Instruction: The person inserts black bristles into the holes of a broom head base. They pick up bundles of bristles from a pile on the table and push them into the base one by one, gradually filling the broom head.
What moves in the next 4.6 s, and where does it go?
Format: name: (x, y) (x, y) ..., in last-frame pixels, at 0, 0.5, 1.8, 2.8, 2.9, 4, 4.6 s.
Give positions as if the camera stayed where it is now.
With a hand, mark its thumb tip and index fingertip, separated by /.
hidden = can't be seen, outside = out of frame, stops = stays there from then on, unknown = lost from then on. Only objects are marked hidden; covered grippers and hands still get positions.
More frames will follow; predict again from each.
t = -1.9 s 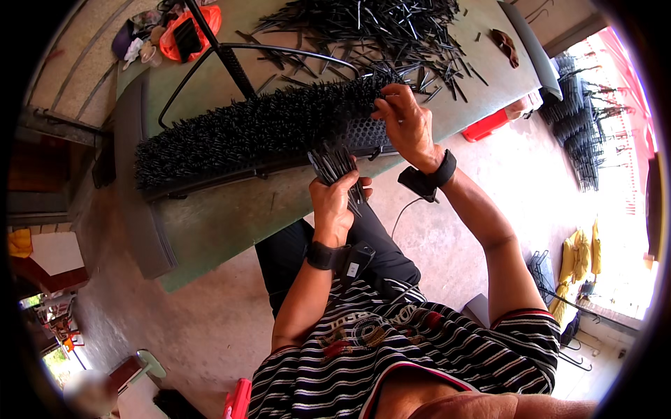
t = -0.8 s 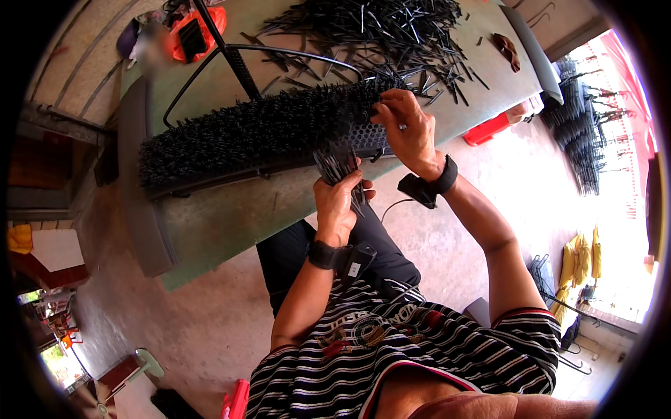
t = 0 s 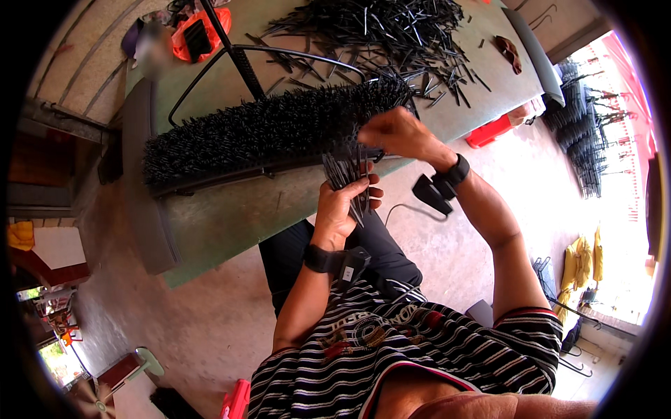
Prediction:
single black bristle: hidden hidden hidden (357, 170) (360, 173) (369, 157) hidden
left hand: (367, 179)/(368, 168) (364, 177)/(368, 168) (366, 176)/(363, 171) (359, 177)/(356, 169) (360, 177)/(357, 169) (362, 177)/(357, 166) (353, 176)/(348, 167)
right hand: (363, 139)/(368, 138) (369, 157)/(365, 158) (374, 141)/(372, 147) (362, 142)/(364, 139) (362, 143)/(364, 142) (370, 130)/(371, 125) (359, 134)/(361, 129)

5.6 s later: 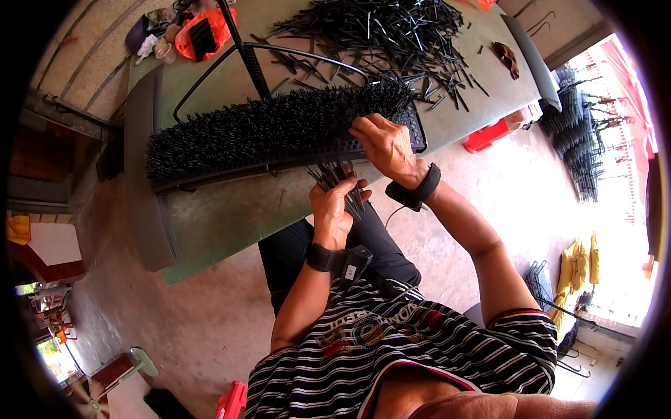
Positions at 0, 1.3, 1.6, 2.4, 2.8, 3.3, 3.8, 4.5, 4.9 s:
bundle of black bristles: (334, 181) (331, 182) (336, 181) (337, 181) (336, 180) (343, 178) (336, 180) (347, 177) (349, 176)
single black bristle: hidden hidden hidden hidden hidden hidden hidden (380, 149) (379, 120)
right hand: (357, 132)/(360, 128) (353, 136)/(351, 127) (352, 134)/(347, 130) (359, 127)/(367, 121) (353, 136)/(354, 130) (363, 152)/(366, 152) (375, 125)/(378, 118) (384, 126)/(386, 124) (382, 115)/(387, 110)

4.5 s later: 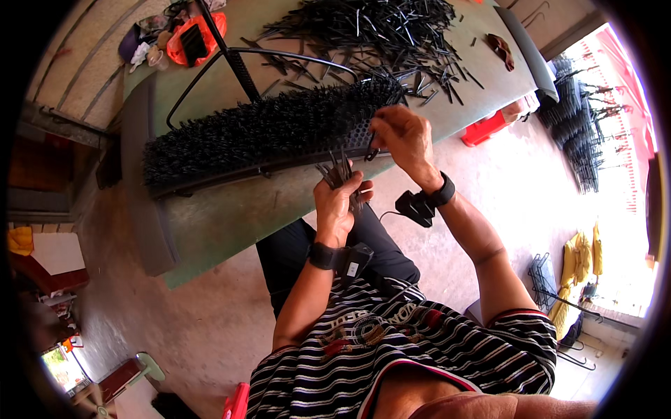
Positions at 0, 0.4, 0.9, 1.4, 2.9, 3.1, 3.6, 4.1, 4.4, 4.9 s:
bundle of black bristles: (340, 176) (342, 175) (344, 176) (348, 175) (343, 175) (341, 174) (343, 173) (354, 169) stops
single black bristle: (371, 147) (369, 118) hidden hidden hidden hidden hidden hidden hidden hidden
single black bristle: hidden hidden hidden hidden (363, 166) (366, 127) hidden hidden hidden hidden
single black bristle: hidden hidden hidden hidden hidden hidden hidden hidden (373, 154) (384, 101)
right hand: (375, 123)/(377, 121) (372, 112)/(377, 107) (366, 115)/(366, 112) (361, 164)/(367, 166) (365, 142)/(363, 139) (377, 117)/(378, 109) (362, 132)/(362, 126) (364, 154)/(365, 159) (387, 125)/(385, 126) (386, 103)/(389, 93)

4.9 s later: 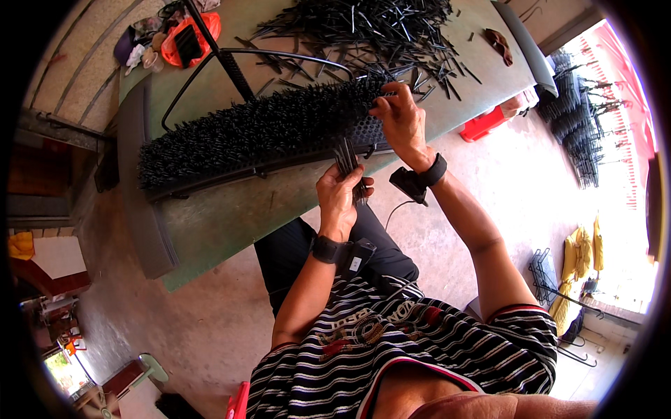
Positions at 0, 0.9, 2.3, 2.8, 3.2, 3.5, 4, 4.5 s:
bundle of black bristles: (349, 168) (360, 171) (363, 171) (360, 168) (357, 167) (362, 187) (376, 147) (376, 156)
left hand: (360, 168)/(357, 159) (361, 162)/(368, 153) (374, 169)/(374, 165) (367, 169)/(368, 162) (362, 169)/(366, 163) (363, 176)/(370, 173) (380, 155)/(386, 156) (387, 153)/(392, 155)
right hand: (381, 101)/(384, 90) (364, 148)/(366, 155) (361, 152)/(361, 141) (383, 111)/(383, 102) (375, 128)/(363, 116) (371, 165)/(358, 153) (378, 175)/(379, 179) (395, 138)/(395, 142)

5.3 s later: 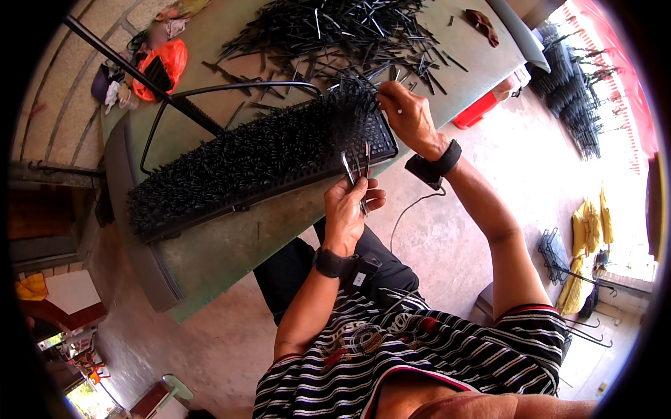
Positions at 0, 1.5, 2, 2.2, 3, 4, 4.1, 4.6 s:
left hand: (364, 177)/(370, 174) (361, 178)/(364, 171) (362, 176)/(359, 170) (364, 174)/(362, 168) (356, 173)/(356, 173) (388, 188)/(385, 169) (381, 187)/(380, 168) (351, 188)/(353, 166)
right hand: (382, 97)/(384, 92) (370, 107)/(367, 97) (369, 123)/(370, 115) (371, 154)/(372, 156) (365, 112)/(363, 105) (380, 104)/(383, 95) (376, 109)/(377, 103) (394, 153)/(402, 165)

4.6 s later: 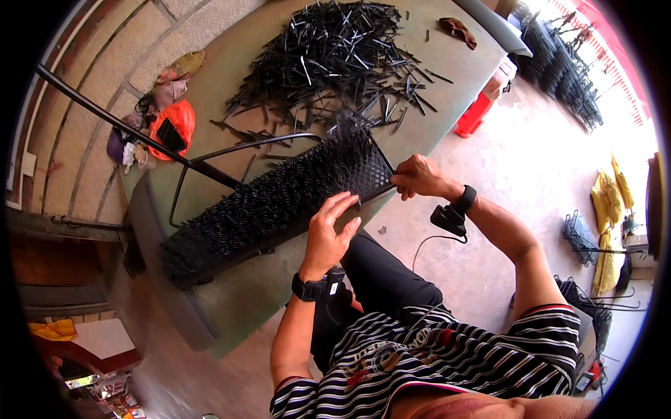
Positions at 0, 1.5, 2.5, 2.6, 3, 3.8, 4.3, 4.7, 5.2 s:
handful of loose black bristles: hidden (302, 53) (321, 48) (323, 50) (342, 59) (377, 68) (378, 74) (370, 76) (327, 52)
left hand: (358, 219)/(357, 199) (362, 264)/(362, 237) (361, 264)/(361, 237) (361, 264)/(362, 237) (358, 261)/(360, 237) (304, 246)/(295, 223) (252, 178)/(263, 161) (301, 147)/(308, 129) (339, 66)/(337, 83)
right hand: (395, 180)/(405, 189) (295, 80)/(298, 64) (316, 59)/(317, 52) (318, 62)/(319, 54) (341, 72)/(338, 68) (381, 92)/(368, 66) (375, 88)/(371, 78) (369, 83)/(369, 79) (333, 66)/(334, 53)

